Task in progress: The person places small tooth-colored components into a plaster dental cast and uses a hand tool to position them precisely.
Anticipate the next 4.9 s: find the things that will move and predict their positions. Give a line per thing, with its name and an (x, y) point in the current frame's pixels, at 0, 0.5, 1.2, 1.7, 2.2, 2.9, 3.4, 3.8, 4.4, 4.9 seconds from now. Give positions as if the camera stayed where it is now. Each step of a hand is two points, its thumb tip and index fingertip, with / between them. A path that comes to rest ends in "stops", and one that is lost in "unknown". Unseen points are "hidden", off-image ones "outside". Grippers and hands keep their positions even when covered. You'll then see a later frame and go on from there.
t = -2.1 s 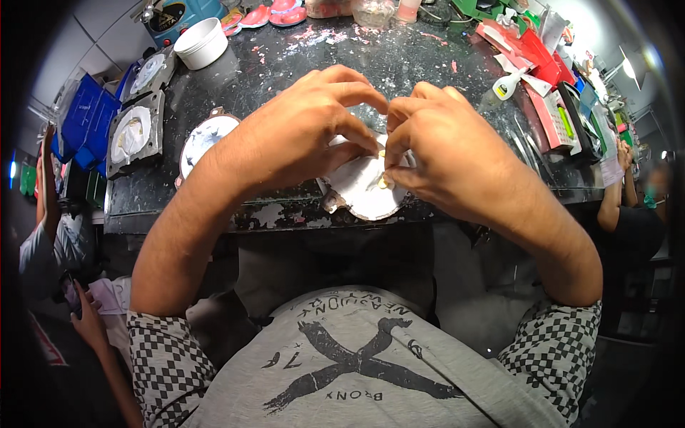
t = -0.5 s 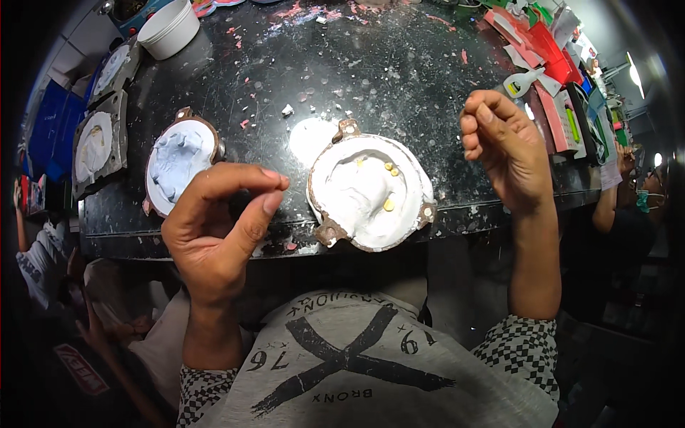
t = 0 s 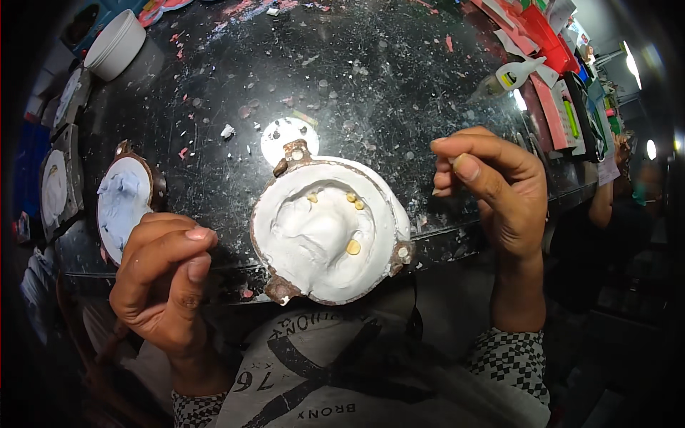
small yellowish artificial tooth: (453, 160) hidden hidden (444, 176) (414, 157) (332, 186) (339, 182) (328, 187) hidden hidden
left hand: (208, 259)/(199, 239) (227, 243)/(225, 220) (238, 241)/(236, 218) (239, 243)/(235, 217) (238, 247)/(235, 223) (236, 250)/(234, 231) (230, 250)/(233, 230) (234, 250)/(231, 231) (234, 246)/(232, 227) (230, 251)/(231, 228)
right hand: (458, 166)/(440, 146) (451, 230)/(439, 201) (456, 193)/(456, 171) (448, 189)/(451, 165) (431, 160)/(417, 139) (361, 188)/(349, 177) (358, 184)/(357, 164) (347, 185)/(347, 172) (382, 205)/(349, 192) (364, 190)/(342, 183)

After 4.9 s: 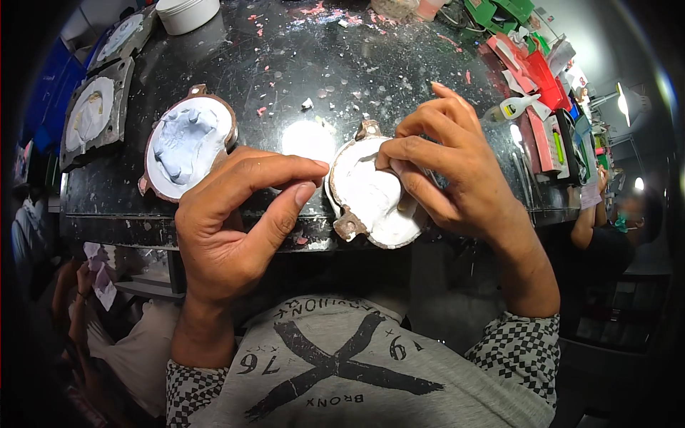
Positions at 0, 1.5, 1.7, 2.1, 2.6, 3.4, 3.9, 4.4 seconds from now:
metal dental flask with white plaster cast: (377, 192) (377, 187) (379, 187) (356, 178) (362, 180) (391, 184) (413, 188) (413, 187)
small yellowish artificial tooth: hidden hidden (499, 177) (483, 170) (444, 159) (402, 155) (405, 160) (373, 162)
left hand: (299, 192)/(308, 169) (355, 248)/(397, 142) (349, 244)/(383, 137) (340, 241)/(363, 139) (383, 240)/(327, 133) (375, 235)/(350, 159) (375, 254)/(359, 209) (373, 252)/(359, 205)
right hand: (405, 169)/(391, 160) (510, 178)/(502, 158) (496, 178)/(493, 155) (482, 173)/(482, 160) (448, 165)/(445, 150) (406, 164)/(414, 150) (421, 166)/(430, 151) (434, 162)/(439, 154)

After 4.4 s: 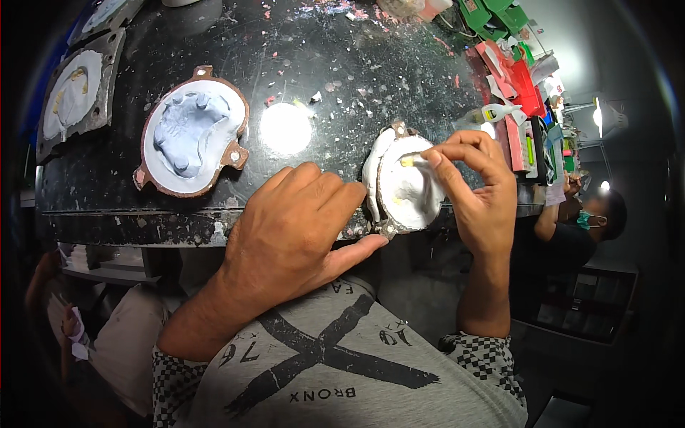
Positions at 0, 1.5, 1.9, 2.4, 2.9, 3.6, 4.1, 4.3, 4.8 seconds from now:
metal dental flask with white plaster cast: (406, 182) (390, 158) (352, 168) (356, 177) (362, 176) (380, 186) stops
small white glue bottle: (496, 112) (494, 113) (463, 195) (453, 197) (466, 100) stops
small yellowish artificial tooth: (406, 160) (406, 160) (406, 160) (406, 160) (406, 160) (406, 160) (406, 160) (396, 166) (387, 163)
left hand: (369, 240)/(360, 197) (351, 194)/(344, 111) (315, 216)/(334, 105) (316, 234)/(342, 119) (355, 237)/(327, 124) (375, 251)/(350, 135) unknown
right hand: (427, 161)/(431, 154) (487, 109)/(500, 105) (465, 206)/(472, 179) (464, 210)/(458, 187) (457, 102)/(469, 89) (412, 175)/(405, 165) (413, 168)/(410, 164) (413, 172)/(413, 161) (416, 177)/(403, 161)

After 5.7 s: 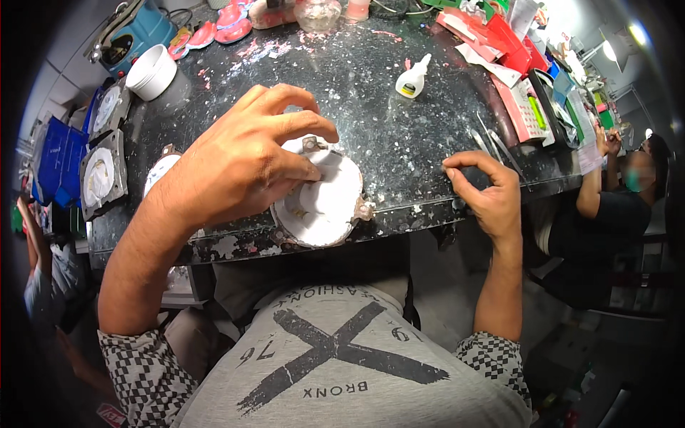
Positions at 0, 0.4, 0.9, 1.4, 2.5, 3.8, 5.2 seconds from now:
small yellowish artificial tooth: (443, 166) (436, 172) (437, 170) (408, 189) (395, 189) (323, 176) (319, 177)
left hand: (294, 186)/(320, 176) (263, 176)/(272, 164) (227, 218)/(220, 208) (227, 221)/(220, 209) (224, 225)/(217, 210) (238, 233)/(232, 222) (242, 233)/(236, 222)
right hand: (450, 175)/(448, 163) (441, 175)/(440, 166) (448, 174)/(446, 164) (415, 193)/(416, 183) (405, 195)/(408, 183) (341, 179)/(348, 168) (346, 187)/(340, 178)

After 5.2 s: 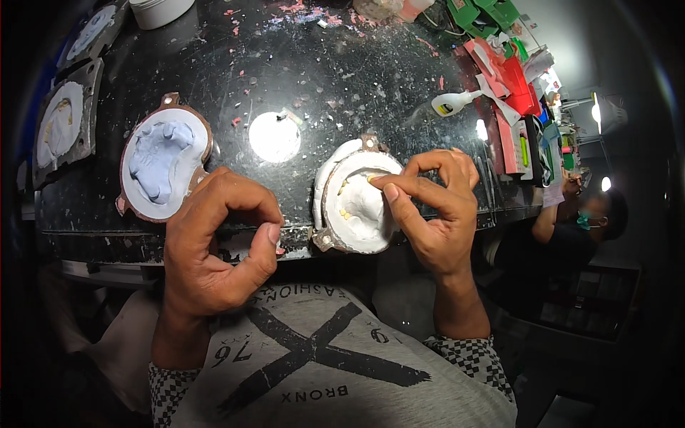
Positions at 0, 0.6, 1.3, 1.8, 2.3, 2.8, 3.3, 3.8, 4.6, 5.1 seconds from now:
slim metal hand tool: (495, 181) (495, 181) (495, 181) (495, 181) (495, 181) (495, 181) (495, 181) (523, 175) (398, 259) (400, 272)
small yellowish artificial tooth: hidden hidden hidden (331, 240) (346, 242) (334, 229) (293, 195) (280, 183) (305, 212) (300, 227)
left hand: (268, 230)/(269, 217) (292, 227)/(281, 201) (310, 234)/(320, 207) (307, 240)/(324, 217) (327, 237)/(337, 219) (316, 234)/(327, 208) (258, 188)/(285, 183) (247, 181)/(284, 165) (283, 223)/(294, 186) (273, 240)/(293, 200)
right hand: (387, 193)/(383, 182) (404, 211)/(411, 191) (349, 244)/(349, 226) (356, 257)/(370, 241) (345, 256)/(367, 242) (423, 221)/(447, 200) (482, 188)/(487, 183) (518, 188)/(512, 179) (352, 266)/(379, 242) (341, 273)/(369, 256)

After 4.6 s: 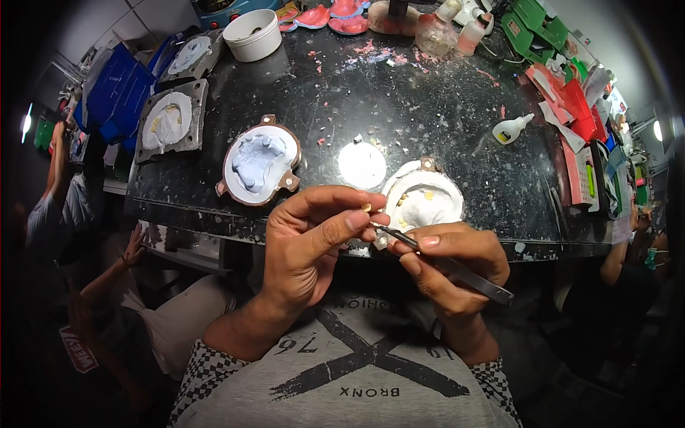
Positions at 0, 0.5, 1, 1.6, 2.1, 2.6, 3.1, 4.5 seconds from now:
slim metal hand tool: (444, 264) (441, 276) (435, 282) (436, 278) (437, 276) (428, 280) (428, 278) (549, 215)
small yellowish artificial tooth: (366, 209) (361, 219) (366, 223) (366, 222) (367, 216) (367, 215) (367, 213) (393, 234)
left hand: (348, 214)/(360, 189) (338, 225)/(359, 199) (343, 229)/(362, 202) (345, 229)/(362, 201) (346, 223)/(362, 198) (345, 219)/(360, 195) (346, 219)/(362, 196) (384, 243)/(372, 181)
right hand: (400, 262)/(421, 237) (389, 264)/(409, 243) (384, 260)/(402, 251) (388, 260)/(401, 248) (392, 250)/(406, 244) (384, 256)/(399, 241) (384, 247)/(399, 239) (422, 245)/(427, 227)

